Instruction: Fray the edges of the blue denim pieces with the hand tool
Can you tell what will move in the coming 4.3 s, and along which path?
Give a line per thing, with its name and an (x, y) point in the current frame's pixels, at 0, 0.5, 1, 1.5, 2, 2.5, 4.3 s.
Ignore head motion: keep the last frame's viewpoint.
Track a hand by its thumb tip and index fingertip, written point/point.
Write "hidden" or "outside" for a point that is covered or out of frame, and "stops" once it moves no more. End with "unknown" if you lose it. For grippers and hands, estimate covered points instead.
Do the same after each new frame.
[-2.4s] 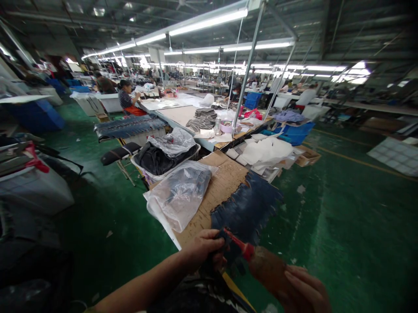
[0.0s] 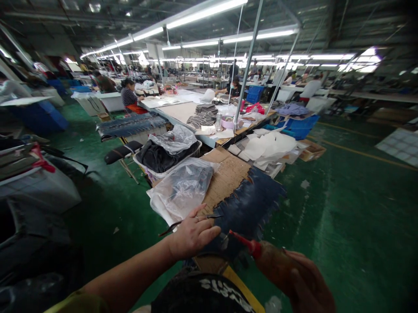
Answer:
squeeze bottle with red nozzle: (274, 263) (266, 275) (267, 265) (265, 278) (233, 260) (244, 256) (243, 284)
blue denim piece: (193, 221) (204, 223) (203, 227) (208, 226) (223, 239) (242, 222) (217, 243)
left hand: (212, 232)/(219, 232) (212, 232)/(219, 232) (212, 232)/(219, 232) (213, 226)/(220, 226) (263, 222)/(258, 229) (220, 216)/(225, 233) (191, 230)/(189, 230)
right hand: (289, 267)/(284, 258) (280, 277)/(274, 265) (280, 270)/(277, 260) (281, 283)/(276, 269) (239, 252)/(237, 227) (252, 246)/(251, 226) (243, 270)/(239, 272)

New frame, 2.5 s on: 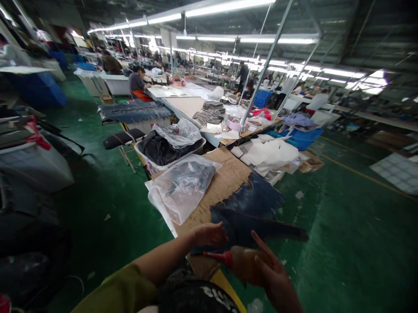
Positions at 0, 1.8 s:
squeeze bottle with red nozzle: (246, 263) (235, 287)
blue denim piece: (245, 228) (212, 244)
left hand: (223, 219)/(225, 236) (187, 227)/(186, 227)
right hand: (257, 255)/(254, 234) (237, 275)/(232, 275)

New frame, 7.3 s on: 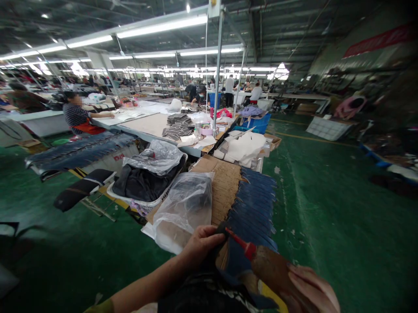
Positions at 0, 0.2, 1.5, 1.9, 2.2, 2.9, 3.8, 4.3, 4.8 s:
squeeze bottle with red nozzle: (271, 269) (264, 255) (274, 279) (271, 268) (262, 276) (267, 270) (294, 303) (308, 312) (267, 264)
blue denim piece: (214, 250) (216, 251) (188, 230) (187, 228) (187, 228) (187, 229) (237, 224) (243, 250) (239, 260)
left hand: (227, 237)/(228, 241) (228, 238)/(228, 243) (215, 241)/(223, 233) (214, 240)/(222, 232) (214, 240)/(222, 231) (213, 238)/(222, 231) (233, 187)/(232, 189) (242, 206)/(238, 207) (237, 245)/(232, 239)
right hand: (280, 285)/(282, 275) (275, 273)/(278, 264) (291, 287)/(286, 273) (284, 272)/(279, 260) (276, 275)/(268, 264) (279, 266)/(271, 258) (313, 295)/(292, 285) (329, 308)/(309, 287) (271, 258)/(263, 247)

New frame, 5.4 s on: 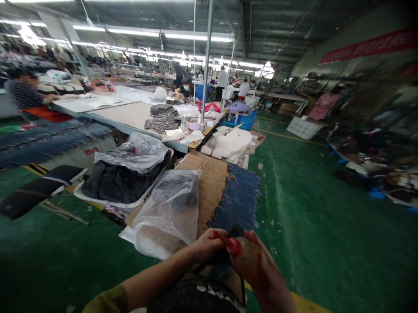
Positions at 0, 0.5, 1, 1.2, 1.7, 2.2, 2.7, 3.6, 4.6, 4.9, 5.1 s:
squeeze bottle with red nozzle: (247, 259) (256, 261) (267, 263) (273, 265) (268, 264) (274, 265) (271, 269) (270, 276) (264, 281) (264, 265) (260, 273)
blue denim piece: (225, 250) (219, 247) (218, 252) (221, 254) (222, 258) (221, 257) (217, 257) (190, 228) (190, 232) stops
left hand: (234, 245)/(231, 250) (226, 233)/(226, 241) (227, 237)/(226, 242) (229, 239)/(229, 244) (233, 243)/(232, 248) (230, 239)/(228, 246) (227, 239)/(227, 244) (211, 240)/(222, 239) (208, 241)/(217, 238) stops

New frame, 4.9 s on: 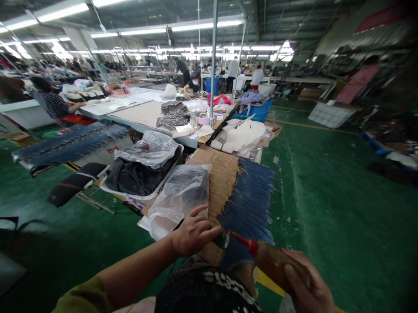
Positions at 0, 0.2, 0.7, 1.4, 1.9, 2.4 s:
squeeze bottle with red nozzle: (273, 261) (268, 268) (290, 272) (271, 283) (282, 284) (266, 281)
blue denim piece: (196, 225) (197, 225) (209, 230) (256, 249) (257, 247) (245, 250)
left hand: (213, 232)/(222, 230) (213, 231)/(223, 230) (221, 238)/(232, 238) (307, 242)/(281, 233) (244, 255)/(240, 258) (241, 240)/(239, 237)
right hand: (286, 266)/(283, 255) (280, 276)/(276, 263) (302, 279)/(300, 268) (274, 275)/(272, 246) (296, 276)/(283, 252) (280, 279)/(272, 265)

